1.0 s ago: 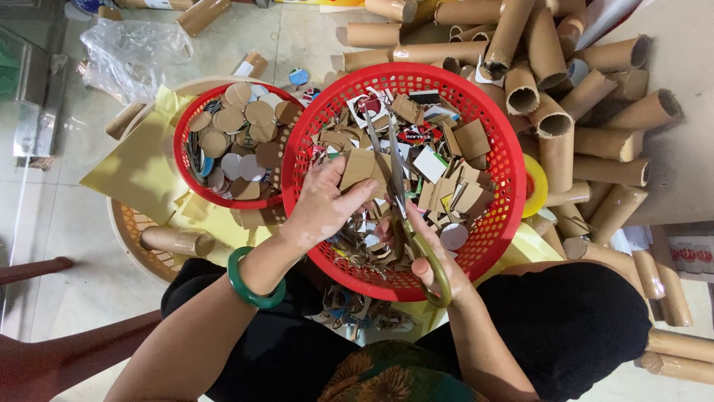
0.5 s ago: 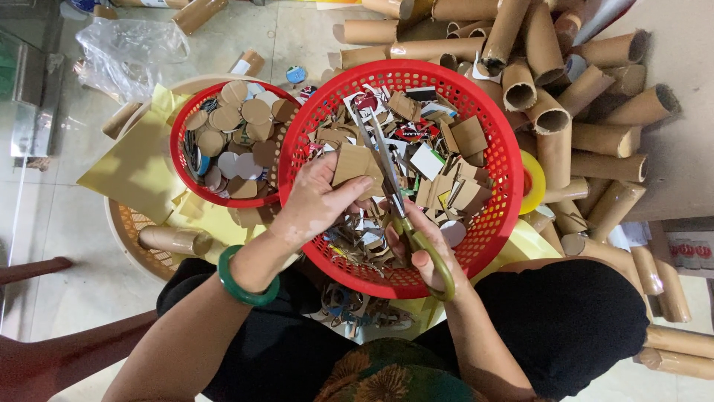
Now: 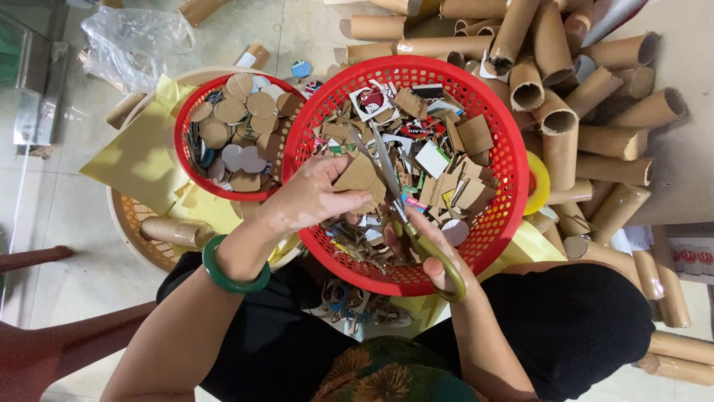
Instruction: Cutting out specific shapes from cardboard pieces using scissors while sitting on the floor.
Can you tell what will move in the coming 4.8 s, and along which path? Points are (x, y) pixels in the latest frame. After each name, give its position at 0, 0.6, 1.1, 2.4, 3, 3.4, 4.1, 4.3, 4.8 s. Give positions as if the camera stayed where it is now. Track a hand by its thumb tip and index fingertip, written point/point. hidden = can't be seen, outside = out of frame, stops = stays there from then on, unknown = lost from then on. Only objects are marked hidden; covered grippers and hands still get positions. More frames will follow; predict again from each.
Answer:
large scissors with olive-gold handles: (399, 208) (397, 207) (397, 209) (392, 213) (389, 216) (387, 212) (429, 180) (444, 180) (462, 186)
brown cardboard piece: (360, 179) (349, 165) (355, 175) (350, 182) (343, 190) (339, 188) hidden hidden hidden
left hand: (367, 198)/(374, 190) (356, 164)/(358, 156) (365, 179)/(366, 176) (353, 186)/(362, 177) (347, 190)/(347, 188) (344, 189)/(349, 185) (352, 163)/(352, 155) (383, 192)/(390, 173) (417, 183)/(417, 164)
right hand: (442, 265)/(385, 206) (423, 260)/(388, 212) (429, 264)/(382, 214) (431, 260)/(381, 206) (428, 265)/(377, 219) (418, 249)/(374, 223) (435, 195)/(417, 186) (445, 194)/(431, 186) (458, 202)/(447, 192)

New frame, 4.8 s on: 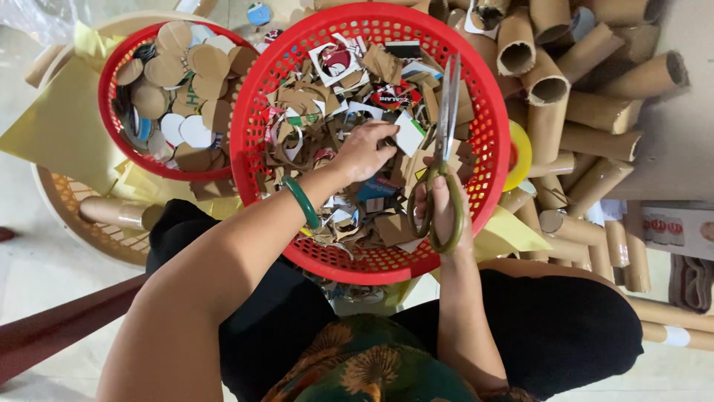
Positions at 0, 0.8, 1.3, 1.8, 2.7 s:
large scissors with olive-gold handles: (442, 154) (375, 174) (363, 172) (350, 177) (342, 184)
white cardboard square with green edge: (408, 134) (296, 124) (229, 137) (192, 153) (101, 166)
left hand: (394, 149)/(395, 127) (330, 120)/(334, 103) (308, 126)/(314, 107) (299, 143)/(306, 120) (283, 138)/(275, 126)
right hand: (436, 172)/(426, 160) (388, 227)/(367, 162) (375, 228)/(351, 178) (382, 232)/(339, 185) (375, 236)/(332, 187)

